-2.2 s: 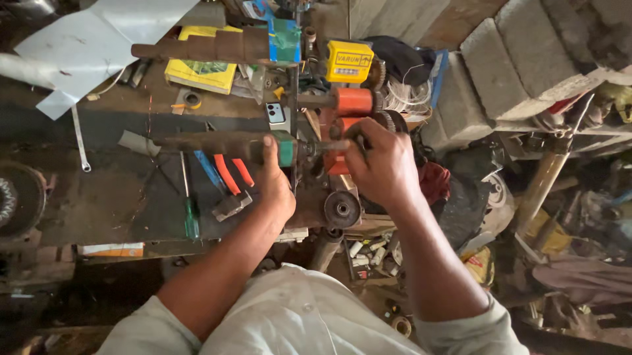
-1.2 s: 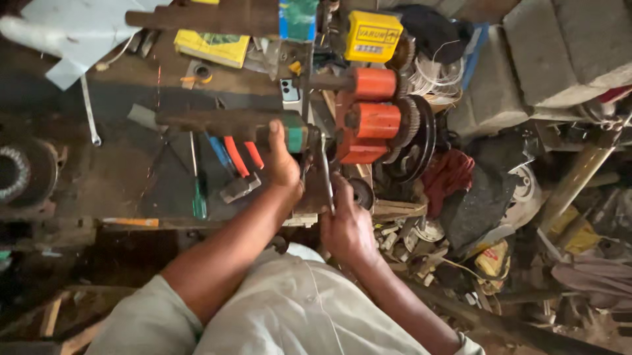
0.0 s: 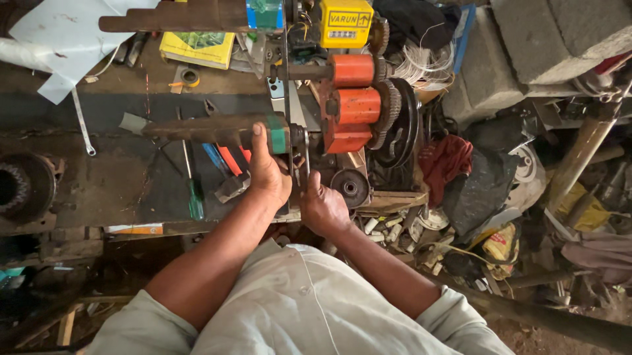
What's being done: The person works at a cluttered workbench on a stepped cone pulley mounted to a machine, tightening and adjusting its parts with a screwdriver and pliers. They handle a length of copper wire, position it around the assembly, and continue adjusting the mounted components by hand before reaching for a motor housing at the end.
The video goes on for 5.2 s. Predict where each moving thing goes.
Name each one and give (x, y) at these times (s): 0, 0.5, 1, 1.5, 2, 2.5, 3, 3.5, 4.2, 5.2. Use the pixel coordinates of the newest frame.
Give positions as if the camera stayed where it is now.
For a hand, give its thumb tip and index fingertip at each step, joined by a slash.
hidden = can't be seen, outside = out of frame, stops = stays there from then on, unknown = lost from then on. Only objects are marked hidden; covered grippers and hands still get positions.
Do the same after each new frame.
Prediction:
silver open-ended wrench: (307, 164) (309, 167) (285, 155) (302, 145) (302, 185) (263, 161) (223, 140) (215, 152) stops
stepped cone with green tape: (221, 131) (221, 129) (222, 130) (224, 134) (231, 116) (231, 116) (231, 116) (231, 116) (235, 115) (247, 106)
stepped cone with blue tape: (199, 16) (199, 16) (199, 16) (199, 16) (199, 16) (199, 16) (199, 16) (199, 16) (199, 16) (198, 29)
thin copper wire loop: hidden hidden hidden hidden hidden hidden hidden hidden (110, 10) (143, 66)
left hand: (255, 124)/(285, 127) (253, 121)/(282, 126) (258, 124)/(280, 127) (265, 122)/(288, 124) (240, 174)/(245, 176) (222, 149)/(214, 148) (207, 146)/(216, 139) (196, 145)/(200, 140) outside (134, 60)/(134, 41)
right hand: (300, 197)/(314, 178) (306, 208)/(317, 186) (308, 185)/(316, 156) (343, 135)/(346, 134) (329, 210)/(319, 197) (305, 194)/(293, 178) (276, 175)/(276, 150) (248, 188)/(250, 180) (184, 154)/(187, 146) (161, 89)/(161, 82)

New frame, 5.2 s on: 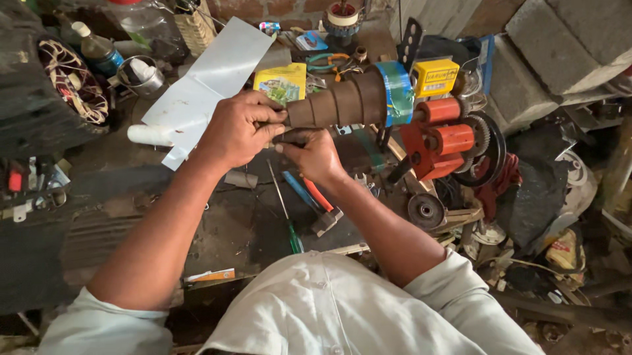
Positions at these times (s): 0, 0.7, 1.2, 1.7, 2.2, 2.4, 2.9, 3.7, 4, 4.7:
stepped cone with green tape: (344, 151) (354, 161) (356, 164) (357, 165) (353, 159) (355, 162) (352, 156) (352, 157) (353, 157) (335, 154)
stepped cone with blue tape: (348, 102) (347, 91) (347, 88) (347, 90) (345, 95) (343, 92) (346, 98) (346, 100) (346, 98) (349, 93)
thin copper wire loop: (275, 132) (280, 126) (280, 125) (283, 122) (279, 124) (280, 122) (281, 126) (282, 126) (287, 124) hidden
left hand: (281, 129)/(282, 115) (281, 122)/(276, 112) (281, 118)/(276, 106) (282, 114)/(277, 102) (281, 117)/(276, 104) (283, 116)/(276, 104) (280, 122)/(277, 110) (281, 123)/(274, 113) (280, 119)/(276, 106) (165, 183)/(171, 173)
right hand: (280, 147)/(278, 142) (277, 141)/(278, 134) (278, 138)/(278, 135) (279, 133)/(278, 130) (278, 135)/(278, 130) (280, 134)/(278, 129) (278, 132)/(276, 123) (279, 132)/(279, 131) (282, 136)/(283, 132) (308, 195)/(303, 185)

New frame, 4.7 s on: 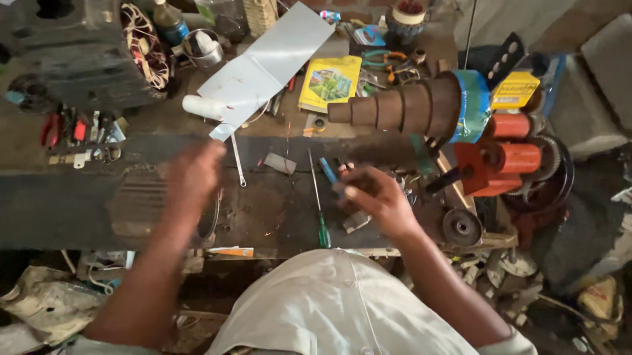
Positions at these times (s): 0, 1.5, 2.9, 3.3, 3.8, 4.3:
silver open-ended wrench: hidden (430, 206) (485, 173) (477, 198) (455, 204) (447, 206)
stepped cone with green tape: (385, 154) (379, 177) (381, 173) (385, 174) stops
left hand: (214, 155)/(221, 147) (394, 186)/(404, 187) (398, 169)/(409, 172) (393, 170)/(411, 175) stops
right hand: (351, 190)/(346, 179) (422, 219)/(429, 220) (484, 161)/(485, 151) (471, 235)/(476, 213) (449, 254)/(454, 218) (438, 248)/(445, 216)

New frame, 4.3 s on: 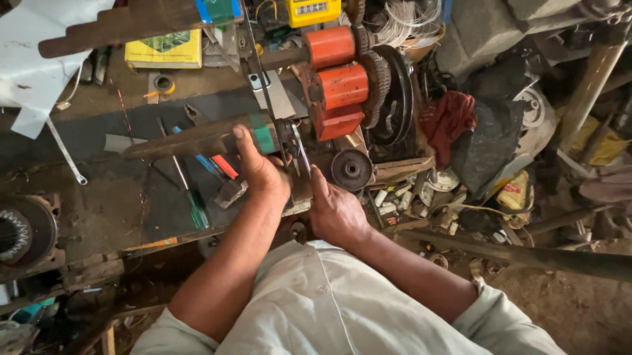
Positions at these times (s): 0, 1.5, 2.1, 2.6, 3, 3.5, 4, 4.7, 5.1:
silver open-ended wrench: (304, 158) (306, 112) (328, 70) (318, 162) (310, 162) (309, 156) (319, 175) (298, 152) (300, 160)
stepped cone with green tape: (205, 140) (203, 142) (201, 147) (202, 148) (202, 146) (207, 143) (213, 139) (185, 115) (185, 115)
left hand: (235, 131)/(267, 129) (246, 128)/(264, 122) (246, 118)/(270, 120) (247, 122)/(273, 122) (245, 124)/(269, 122) (251, 123)/(271, 118) (254, 121)/(272, 124) (59, 140)/(52, 141) outside/(1, 139)
right hand: (315, 203)/(316, 167) (302, 105)/(313, 76) (336, 44)/(351, 34) (325, 167)/(334, 160) (315, 174)/(322, 167) (305, 158)/(311, 152) (336, 193)/(333, 185) (320, 199)/(308, 173) (312, 248)/(315, 229)

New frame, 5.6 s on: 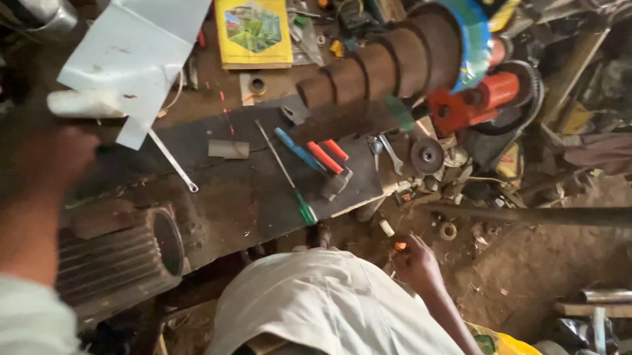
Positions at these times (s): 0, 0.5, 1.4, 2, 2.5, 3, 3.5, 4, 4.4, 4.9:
stepped cone with green tape: (355, 120) (355, 120) (355, 120) (355, 120) (383, 131) (381, 121) (379, 122) stops
stepped cone with blue tape: (397, 63) (397, 63) (397, 63) (397, 63) (407, 49) (400, 55) (394, 49) (382, 44) (378, 45) (371, 40)
thin copper wire loop: hidden hidden hidden hidden (313, 93) (303, 102) (298, 98) stops
left hand: (92, 159)/(90, 156) (132, 196)/(129, 194) (318, 207)/(319, 172) (222, 65)/(213, 72) (318, 73)/(313, 58) (308, 92)/(310, 68) (308, 88)/(296, 79) (303, 85)/(292, 76) stops
right hand: (398, 252)/(396, 242) (330, 215)/(323, 191) (343, 215)/(342, 214) (338, 196)/(339, 188) (323, 154)/(328, 147) (303, 122)/(301, 113) (296, 116)/(292, 105) (293, 113)/(289, 105) (289, 107)/(286, 101) (288, 105)/(284, 101)

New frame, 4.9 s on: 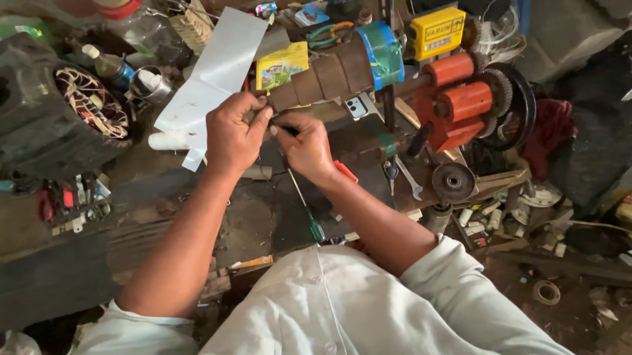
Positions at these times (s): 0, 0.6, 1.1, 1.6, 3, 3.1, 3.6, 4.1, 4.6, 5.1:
stepped cone with green tape: (354, 143) (354, 141) (331, 138) stops
stepped cone with blue tape: (336, 72) (332, 74) (380, 81) stops
thin copper wire loop: (272, 118) (272, 122) (212, 131) hidden hidden hidden hidden hidden hidden hidden
left hand: (270, 108)/(260, 104) (274, 117)/(260, 103) (233, 131)/(214, 121) (155, 157)/(141, 161) (184, 226)/(170, 219) (189, 237)/(174, 230) (176, 182)/(160, 179) (147, 277)/(117, 273) (274, 171)/(262, 174) (264, 178)/(260, 182)
right hand: (274, 129)/(272, 126) (275, 132)/(274, 132) (274, 179)/(273, 165) (338, 205)/(342, 175) (559, 165)/(552, 100) (566, 160)/(557, 94) (510, 154)/(503, 96) (545, 175)/(535, 117) (439, 216)/(441, 191) (388, 236)/(391, 210)

